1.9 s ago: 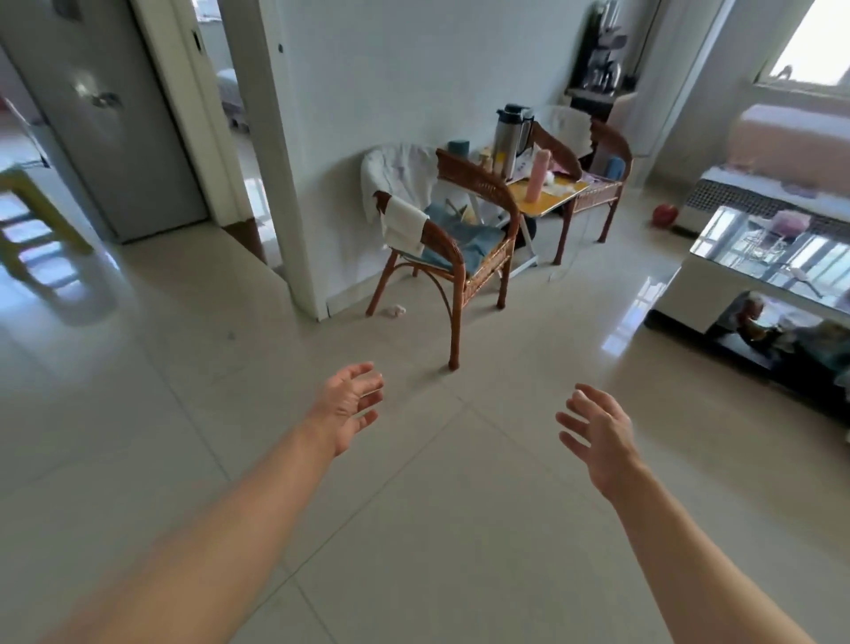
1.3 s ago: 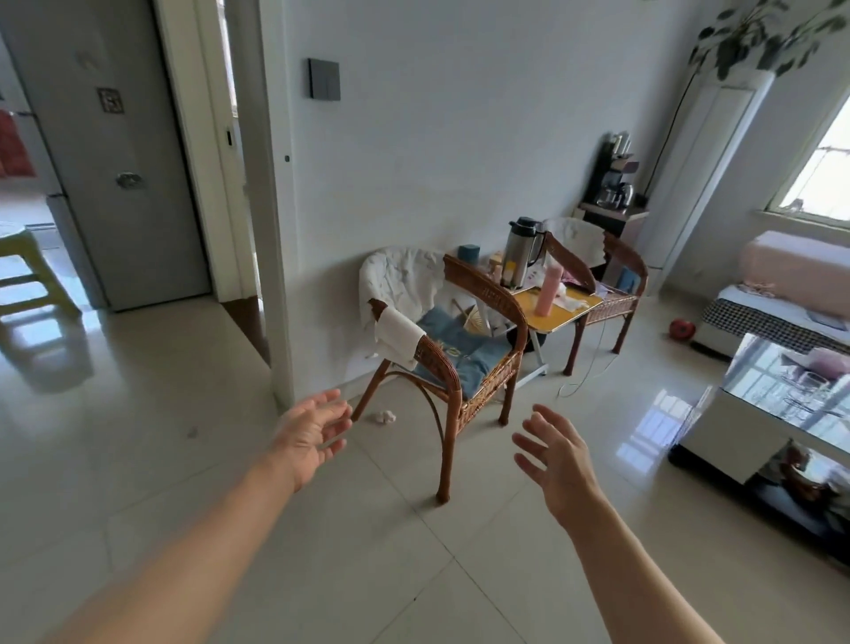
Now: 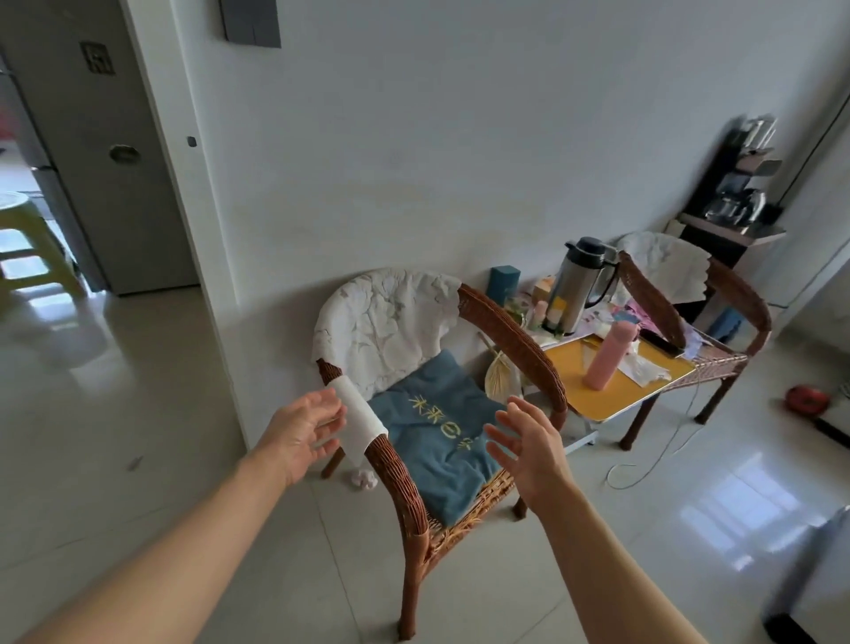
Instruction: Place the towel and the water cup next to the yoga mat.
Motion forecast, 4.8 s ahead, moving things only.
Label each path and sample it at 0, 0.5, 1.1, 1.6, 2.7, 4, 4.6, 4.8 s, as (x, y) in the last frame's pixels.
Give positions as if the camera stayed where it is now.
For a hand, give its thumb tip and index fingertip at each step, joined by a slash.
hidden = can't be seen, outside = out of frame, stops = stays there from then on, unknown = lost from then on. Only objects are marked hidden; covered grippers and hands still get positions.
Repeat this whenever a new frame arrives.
small white towel: (357, 416) (353, 421) (353, 445) (410, 404) (546, 361) (563, 323) (555, 334) (554, 332)
left hand: (345, 402)/(341, 391) (343, 364)/(335, 361) (344, 395)/(325, 381) (414, 322)/(401, 322) (586, 313)/(603, 320) (599, 268)/(609, 272) (600, 281)/(601, 283) (601, 279)/(602, 281)
right hand: (506, 406)/(501, 398) (441, 348)/(437, 343) (431, 375)/(426, 375) (406, 334)/(420, 322) (628, 366)/(618, 341) (643, 300)/(645, 288) (620, 340)/(612, 315) (619, 340)/(610, 322)

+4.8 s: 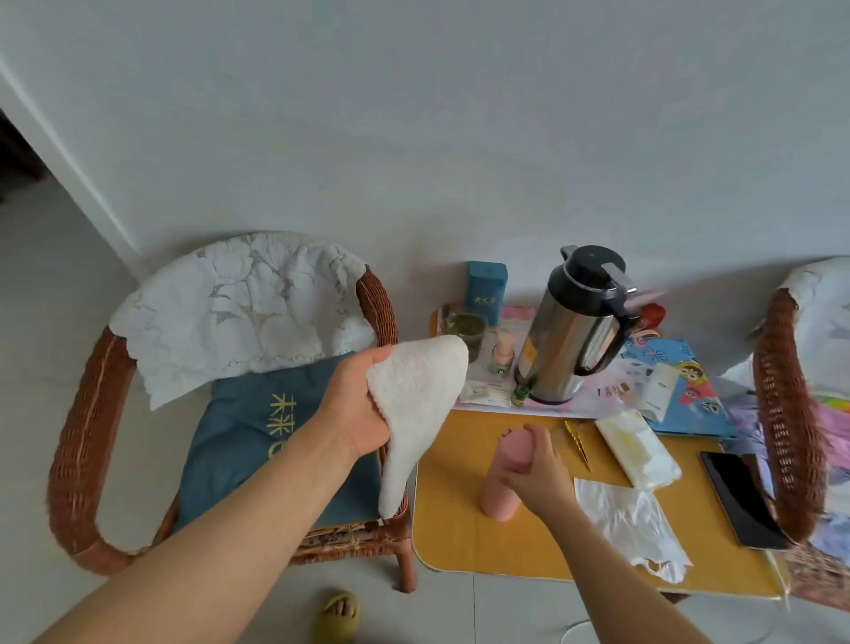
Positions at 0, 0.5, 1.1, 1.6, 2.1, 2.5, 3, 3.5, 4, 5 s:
small white towel: (416, 398) (395, 389) (241, 456) outside outside hidden hidden hidden hidden hidden
pink water bottle: (507, 473) (500, 424) (367, 415) outside outside outside hidden hidden hidden hidden
left hand: (395, 348)/(422, 351) (371, 341)/(396, 341) (187, 402)/(213, 399) outside unknown
right hand: (497, 471)/(521, 427) (493, 420)/(525, 375) (335, 410)/(373, 329) outside outside unknown

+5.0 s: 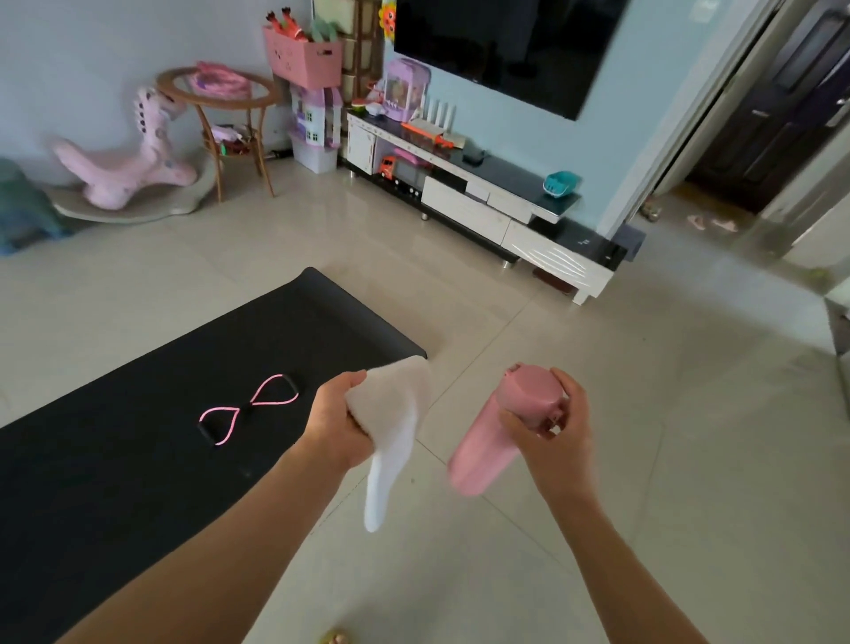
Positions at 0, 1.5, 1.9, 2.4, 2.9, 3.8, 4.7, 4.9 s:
small white towel: (390, 414) (407, 336) (395, 372) (402, 377) (410, 373) stops
pink water bottle: (503, 429) (454, 307) (432, 358) (437, 369) (443, 367) stops
left hand: (372, 380)/(384, 375) (392, 330)/(392, 329) (386, 366)/(386, 362) (394, 370)/(395, 365) (403, 366)/(403, 362) (404, 379)/(404, 367) (391, 362)/(396, 364) (402, 369)/(396, 359)
right hand: (503, 417)/(546, 368) (449, 318)/(458, 298) (428, 358)/(435, 340) (433, 365)/(443, 351) (437, 363)/(448, 350) (414, 360)/(413, 365) (430, 362)/(420, 358) (423, 367)/(416, 353)

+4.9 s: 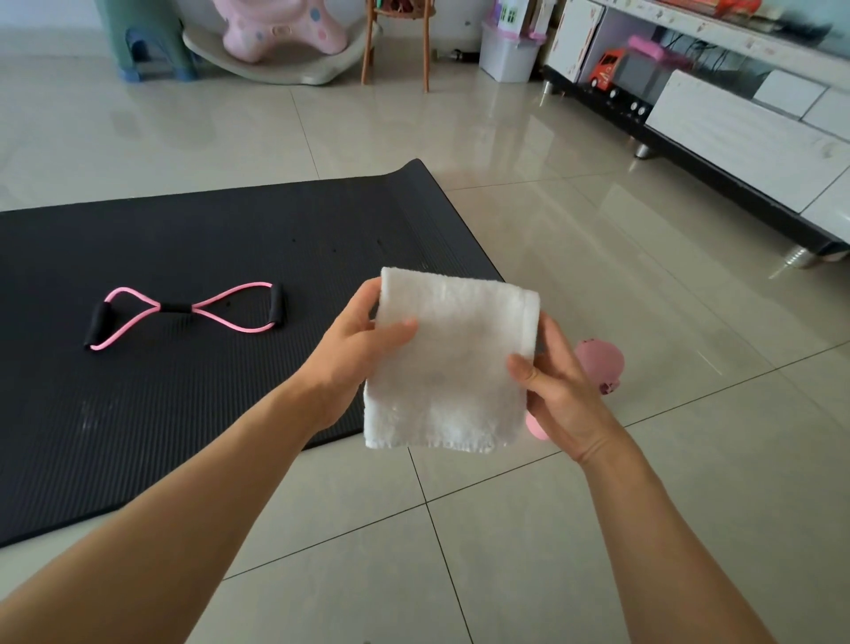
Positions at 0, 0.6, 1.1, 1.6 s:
small white towel: (449, 359) (443, 385) (460, 404) (495, 408)
left hand: (421, 326)/(420, 290) (386, 373)/(398, 348) (424, 361)/(394, 341) (436, 383)/(426, 367)
right hand: (499, 353)/(499, 305) (476, 396)/(479, 351) (481, 425)/(480, 413) (501, 426)/(516, 419)

